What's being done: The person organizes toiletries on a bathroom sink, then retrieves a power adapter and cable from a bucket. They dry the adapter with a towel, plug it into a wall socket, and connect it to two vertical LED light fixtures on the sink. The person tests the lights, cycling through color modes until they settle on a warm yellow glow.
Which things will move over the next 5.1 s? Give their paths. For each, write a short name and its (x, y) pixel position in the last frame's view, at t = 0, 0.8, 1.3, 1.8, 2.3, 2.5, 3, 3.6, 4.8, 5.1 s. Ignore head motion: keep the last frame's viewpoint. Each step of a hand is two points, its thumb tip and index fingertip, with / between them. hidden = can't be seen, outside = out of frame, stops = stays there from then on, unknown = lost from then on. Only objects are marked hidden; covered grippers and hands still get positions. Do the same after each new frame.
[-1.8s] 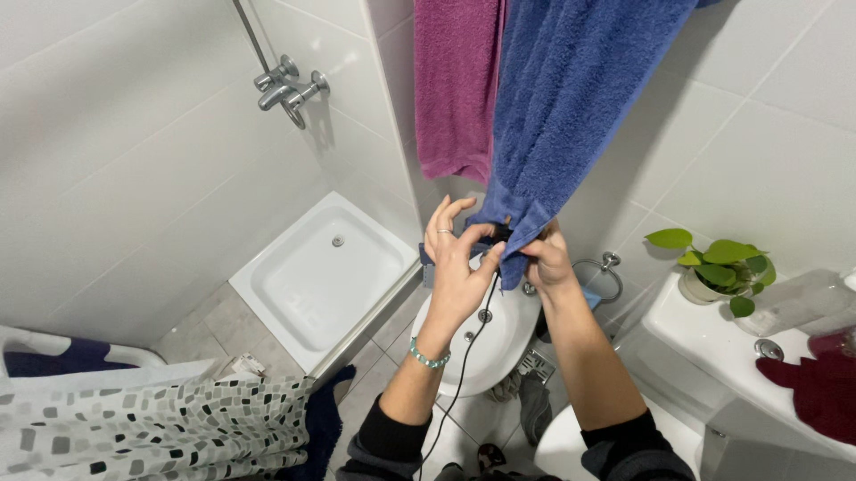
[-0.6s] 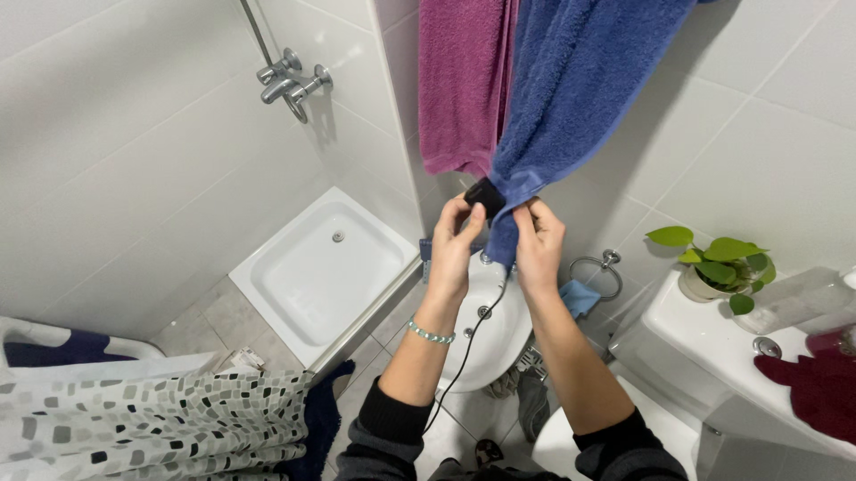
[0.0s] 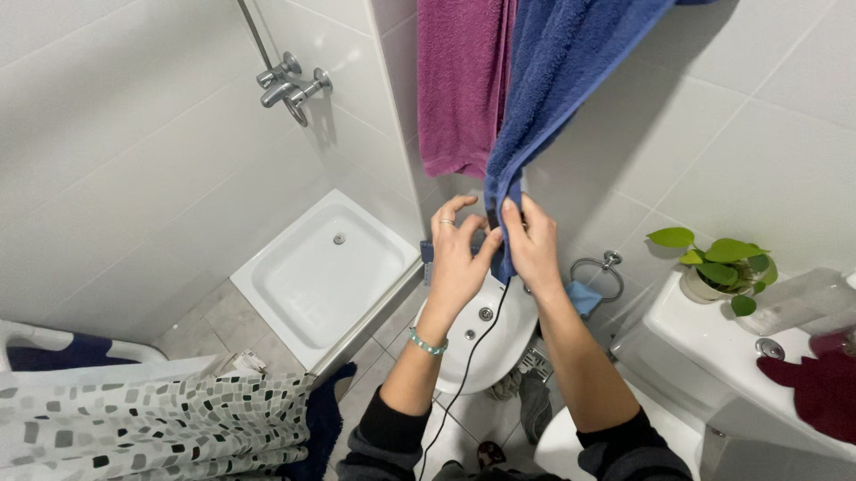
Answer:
black power adapter: (495, 219) (496, 251) (464, 218) (444, 229) (405, 216) (412, 224) (420, 271) (437, 299) (415, 307) (407, 349)
blue towel: (562, 80) (564, 88) (611, 102) stops
black USB cable with inline controller: (475, 347) (470, 352) (453, 295) (461, 327) (447, 336) (447, 338) (467, 366) (496, 395) hidden hidden
left hand: (499, 236)/(486, 235) (500, 240)/(497, 242) (454, 222)/(467, 213) (418, 227)/(444, 224) (390, 219)/(410, 207) (396, 230)/(415, 214) (411, 286)/(429, 262) (437, 326)/(432, 318) (425, 332)/(428, 310) (407, 369)/(381, 332)
right hand: (509, 203)/(505, 210) (523, 185)/(502, 194) (461, 247)/(470, 246) (450, 258)/(461, 262) (461, 301)/(455, 296) (466, 317)/(458, 302) (481, 351)/(476, 327) (512, 369)/(498, 356) (447, 344)/(438, 351) (453, 329)/(446, 339)

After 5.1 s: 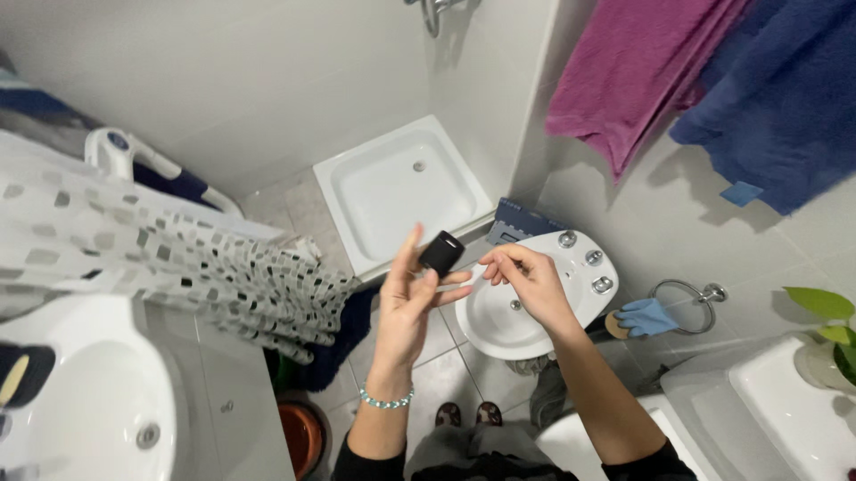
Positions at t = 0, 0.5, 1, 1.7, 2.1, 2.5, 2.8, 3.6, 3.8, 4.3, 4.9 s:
black power adapter: (441, 254) (328, 417) outside outside outside (378, 452) (435, 423) (463, 357) (484, 335) (582, 293) (670, 259)
blue towel: (782, 100) hidden hidden hidden hidden hidden hidden outside outside outside outside
black USB cable with inline controller: hidden (363, 459) (363, 459) (363, 459) (325, 475) (333, 432) (395, 430) (512, 410) (521, 376) (614, 292) (665, 259)
left hand: (434, 272)/(422, 228) (333, 432)/(319, 402) outside outside outside (389, 460)/(383, 444) (446, 435)/(445, 413) (479, 367)/(472, 348) (502, 344)/(491, 321) (595, 314)/(595, 280) (691, 289)/(676, 245)
right hand: (496, 255)/(484, 261) (419, 324)/(414, 334) (364, 429)/(364, 428) (378, 472)/(376, 466) (362, 465)/(364, 465) (391, 451)/(389, 443) (442, 424)/(441, 403) outside (830, 232)/(837, 206) (682, 225)/(682, 202) (672, 206)/(675, 184)

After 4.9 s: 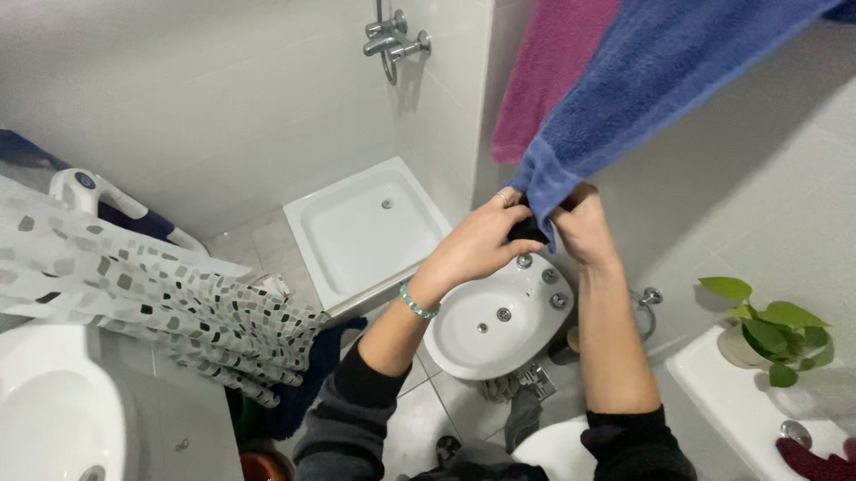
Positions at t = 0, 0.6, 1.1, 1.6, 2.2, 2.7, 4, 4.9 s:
black power adapter: (527, 231) (523, 224) (509, 202) (514, 206) (499, 261) (347, 360) outside outside
blue towel: (655, 87) (677, 76) (672, 92) (655, 91) (714, 80) (714, 80) hidden hidden
black USB cable with inline controller: (492, 212) (526, 194) (503, 173) (513, 175) (431, 344) (403, 376) outside outside
left hand: (542, 250)/(532, 221) (536, 240)/(528, 211) (521, 215)/(512, 190) (503, 211)/(514, 185) (510, 279)/(508, 248) (369, 360)/(345, 330) outside outside
right hand: (536, 198)/(536, 183) (559, 185)/(547, 180) (559, 201)/(559, 191) (536, 214)/(543, 196) (510, 228)/(495, 225) (400, 319)/(374, 297) outside outside

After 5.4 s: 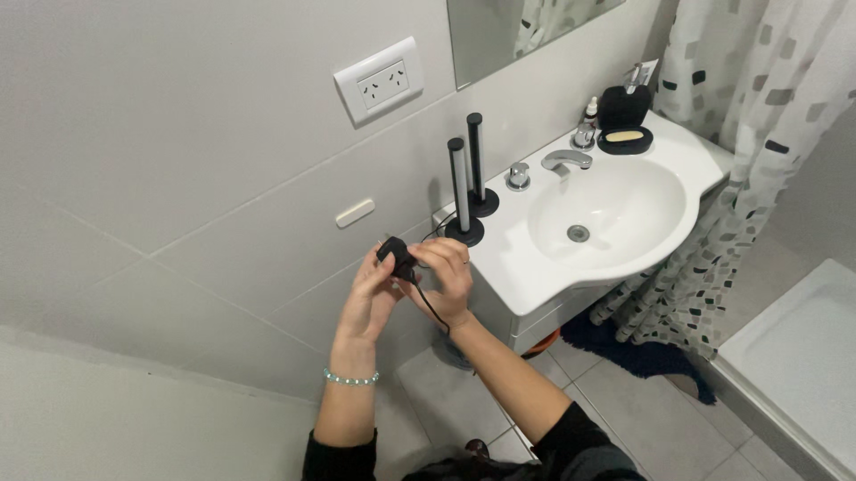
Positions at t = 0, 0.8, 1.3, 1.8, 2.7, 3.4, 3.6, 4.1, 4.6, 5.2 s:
black power adapter: (395, 255) (374, 87) stops
black USB cable with inline controller: (431, 307) (411, 200) (406, 197) (446, 279) (446, 279) (446, 279) (446, 279) (442, 297) (448, 318) (440, 324)
left hand: (386, 255)/(396, 240) (294, 248)/(274, 232) (299, 240)/(280, 224) (309, 240)/(289, 222) (376, 293)/(362, 283) (407, 332)/(418, 319) (406, 342)/(418, 333) (420, 346)/(420, 339) (423, 350)/(423, 341) (422, 341)/(419, 334)
right hand: (393, 273)/(413, 251) (374, 106)/(395, 88) (368, 104)/(390, 89) (364, 115)/(391, 81) (539, 254)/(532, 263) (475, 306)/(472, 295) (479, 306)/(477, 292) (454, 306)/(453, 307) (458, 325)/(456, 337) (450, 330)/(443, 335)

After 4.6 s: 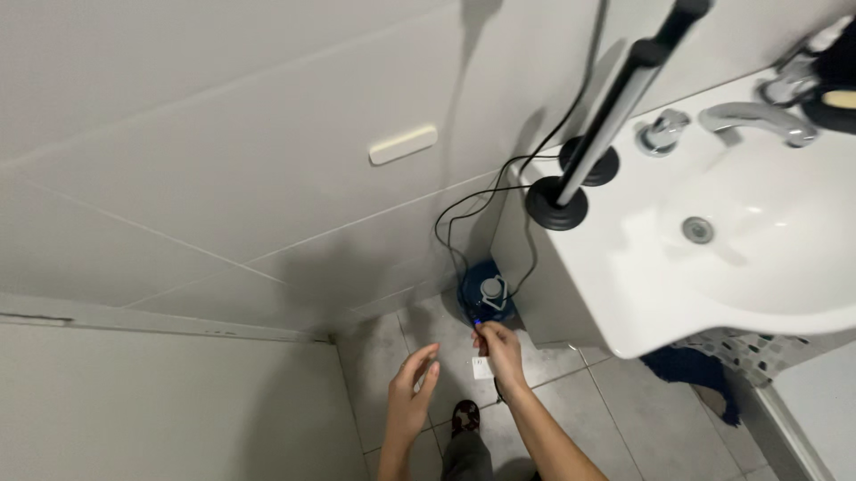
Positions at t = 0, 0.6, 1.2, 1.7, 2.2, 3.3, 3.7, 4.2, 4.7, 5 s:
black USB cable with inline controller: (480, 335) (477, 369) (460, 396) (469, 414) (467, 426) (401, 384) (398, 356) (410, 354) (390, 378) (359, 365)
left hand: (436, 364)/(436, 347) (441, 366)/(436, 346) (442, 359)/(442, 344) (448, 363)/(451, 345) (451, 367)/(455, 351) (406, 360)/(395, 331) (399, 340)/(407, 318) (415, 380)/(407, 324) (406, 346)/(416, 337) (374, 327)/(383, 315)
right hand: (481, 325)/(474, 339) (476, 346)/(465, 348) (466, 369)/(451, 371) (469, 370)/(457, 383) (469, 368)/(458, 392) (483, 348)/(471, 345) (428, 388)/(422, 367) (440, 339)/(440, 322) (426, 353)/(417, 336) (526, 257)/(526, 249)

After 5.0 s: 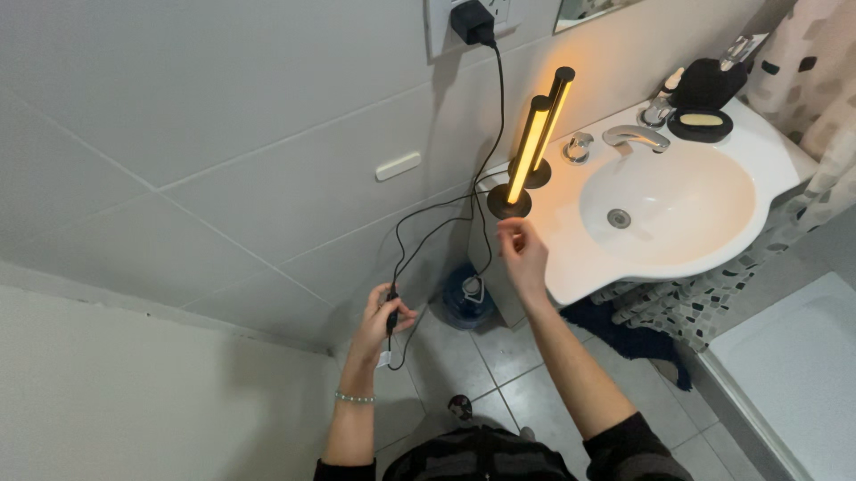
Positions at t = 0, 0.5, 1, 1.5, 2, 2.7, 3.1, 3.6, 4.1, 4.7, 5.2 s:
black USB cable with inline controller: (392, 309) (423, 301) (441, 303) (442, 306) (444, 321) (454, 302) (451, 265) (467, 253) (464, 245) (475, 249) (474, 247)
vertical LED light bar: (526, 155) (526, 155) (536, 150) (551, 158) (545, 156) (540, 160) (545, 162) (542, 163) (542, 159) (533, 164) (532, 166)
left hand: (394, 298)/(399, 290) (426, 275)/(432, 268) (439, 268)/(446, 272) (432, 264)/(442, 264) (433, 280)/(437, 272) (451, 264)/(451, 256) (462, 258)/(457, 245) (474, 256)/(471, 235) (469, 243)/(465, 234) (472, 238)/(474, 231) (468, 232)/(473, 225)
right hand: (502, 231)/(501, 226) (548, 161)/(554, 131) (529, 165)/(531, 148) (534, 175)/(535, 155) (524, 173)/(529, 157) (530, 178)/(533, 166) (524, 178)/(530, 161) (526, 184)/(536, 164) (526, 179)/(536, 167) (528, 185)/(531, 171) (569, 150)/(579, 131)

